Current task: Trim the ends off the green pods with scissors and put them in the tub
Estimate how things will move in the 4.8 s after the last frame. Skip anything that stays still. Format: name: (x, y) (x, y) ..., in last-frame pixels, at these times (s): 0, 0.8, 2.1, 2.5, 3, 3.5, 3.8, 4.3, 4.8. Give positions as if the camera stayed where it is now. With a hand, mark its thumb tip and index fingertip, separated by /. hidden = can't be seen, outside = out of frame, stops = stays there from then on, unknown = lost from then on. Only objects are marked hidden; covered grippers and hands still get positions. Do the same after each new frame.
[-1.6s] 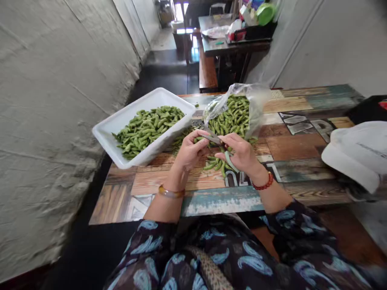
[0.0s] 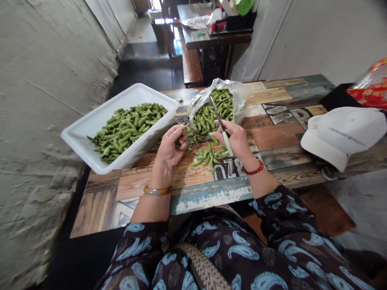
scissors with pale green handles: (223, 129) (220, 130) (208, 145) (207, 145) (208, 141) (206, 142) (206, 141) (208, 143) (223, 129)
handful of green pods: (180, 139) hidden (186, 140) (186, 140) (186, 142) (184, 140) (184, 140) (187, 143) (129, 108)
left hand: (184, 130)/(184, 130) (201, 158)/(208, 154) (195, 135)/(194, 142) (197, 137)/(194, 144) (191, 133)/(188, 134) (195, 135)/(193, 136) (196, 136)/(193, 137) (194, 134)/(190, 137) (142, 98)/(143, 103)
right hand: (211, 133)/(213, 123) (210, 135)/(211, 125) (202, 157)/(200, 139) (202, 154)/(200, 142) (201, 153)/(201, 135) (202, 152)/(200, 135) (202, 153)/(199, 137) (201, 151)/(200, 137) (212, 133)/(213, 121)

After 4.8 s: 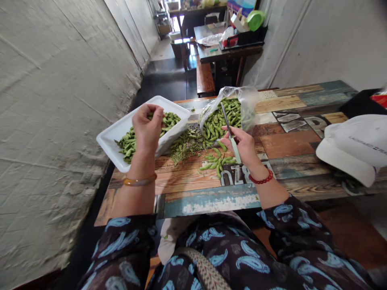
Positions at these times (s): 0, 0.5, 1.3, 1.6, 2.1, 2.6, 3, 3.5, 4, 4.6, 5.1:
scissors with pale green handles: (231, 135) (232, 135) (235, 132) (236, 133) (232, 135) (229, 137) (224, 141) (214, 151) stops
left hand: (161, 109)/(161, 113) (205, 169)/(207, 163) (211, 134)/(214, 125) (215, 143)/(216, 143) (208, 144)/(206, 144) (204, 143)/(206, 142) (201, 141)/(204, 138) (200, 140)/(200, 144) (201, 142)/(204, 144) stops
right hand: (220, 139)/(222, 128) (222, 139)/(223, 128) (223, 137)/(225, 125) (224, 136)/(226, 125) (222, 139)/(223, 128) (219, 142)/(221, 131) (214, 147)/(215, 135) (206, 159)/(204, 144) stops

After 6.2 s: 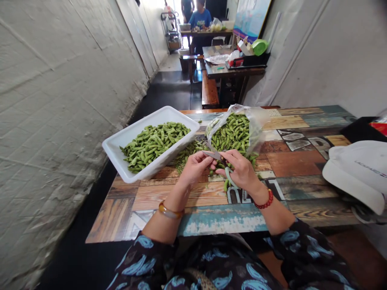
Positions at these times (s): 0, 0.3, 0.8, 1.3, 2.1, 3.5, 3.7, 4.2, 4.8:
handful of green pods: (209, 162) (209, 156) (207, 158) (208, 159) hidden (205, 161) (206, 160) (199, 153) (200, 155)
left hand: (215, 158)/(215, 158) (212, 155)/(211, 155) (214, 157)/(213, 157) (214, 156)/(211, 157) (217, 163)/(218, 163) (216, 159)/(220, 160) (216, 159)/(219, 161) (208, 153)/(204, 152) (209, 154)/(204, 153)

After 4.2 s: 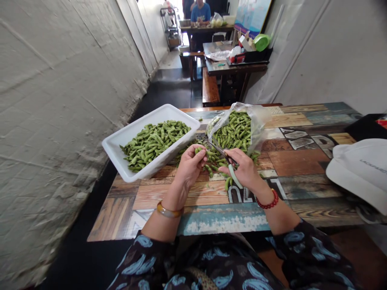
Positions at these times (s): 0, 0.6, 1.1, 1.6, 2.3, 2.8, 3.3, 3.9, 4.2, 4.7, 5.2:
handful of green pods: (199, 151) (200, 154) (201, 155) (202, 155) (202, 154) (212, 167) (213, 166) (198, 149) (201, 152) (204, 154) (206, 156)
left hand: (208, 151)/(205, 151) (209, 152)/(204, 152) (211, 152)/(205, 153) (211, 153)/(206, 154) (204, 148)/(200, 150) (209, 168)/(216, 168) (209, 169)/(211, 170) (204, 149)/(202, 149) (208, 151)/(205, 152) (211, 153)/(209, 154) (208, 150)/(208, 155)

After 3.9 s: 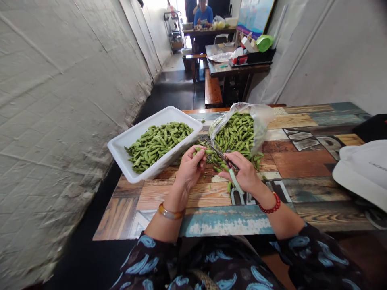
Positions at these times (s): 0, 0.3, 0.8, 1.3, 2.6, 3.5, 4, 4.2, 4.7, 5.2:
scissors with pale green handles: (228, 165) (227, 165) (228, 164) (233, 164) (226, 165) (238, 160) (229, 166) stops
handful of green pods: (200, 151) (204, 153) (207, 156) (208, 158) (210, 162) (211, 163) (203, 158) (203, 158) stops
left hand: (207, 151)/(205, 150) (211, 153)/(208, 154) (214, 154)/(212, 156) (210, 152)/(211, 156) (216, 157)/(215, 164) (220, 163)/(218, 166) (215, 156)/(214, 159) (216, 158)/(215, 161) stops
right hand: (218, 174)/(221, 157) (218, 175)/(220, 157) (218, 175)/(222, 158) (221, 168)/(223, 155) (220, 173)/(219, 160) (227, 162)/(228, 150) (220, 176)/(220, 158) (219, 177)/(219, 159) (219, 177)/(218, 161) (221, 171)/(220, 159)

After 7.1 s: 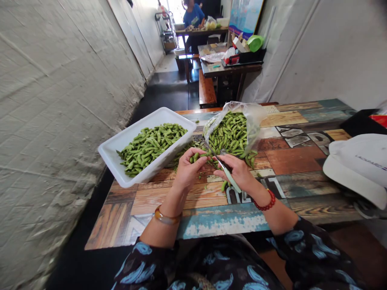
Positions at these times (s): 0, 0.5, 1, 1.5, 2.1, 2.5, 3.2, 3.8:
scissors with pale green handles: (222, 165) (220, 168) (226, 163) (228, 162) (234, 155) (242, 151) (248, 147) (246, 147)
handful of green pods: (195, 158) (193, 156) (191, 156) (194, 157) (194, 156) (165, 136) hidden hidden
small cluster of green pods: hidden hidden (232, 184) (232, 184) (232, 184) (232, 184) (240, 178) (221, 162)
left hand: (209, 158)/(204, 155) (204, 154)/(200, 153) (203, 154)/(200, 153) (207, 157)/(204, 154) (205, 154)/(205, 153) (174, 134)/(173, 137) (242, 188)/(242, 171) (219, 160)/(223, 157)
right hand: (214, 172)/(213, 160) (212, 176)/(210, 164) (217, 168)/(215, 159) (219, 166)/(216, 157) (225, 160)/(223, 150) (233, 153)/(230, 145) (239, 148)/(236, 140) (237, 149)/(235, 141)

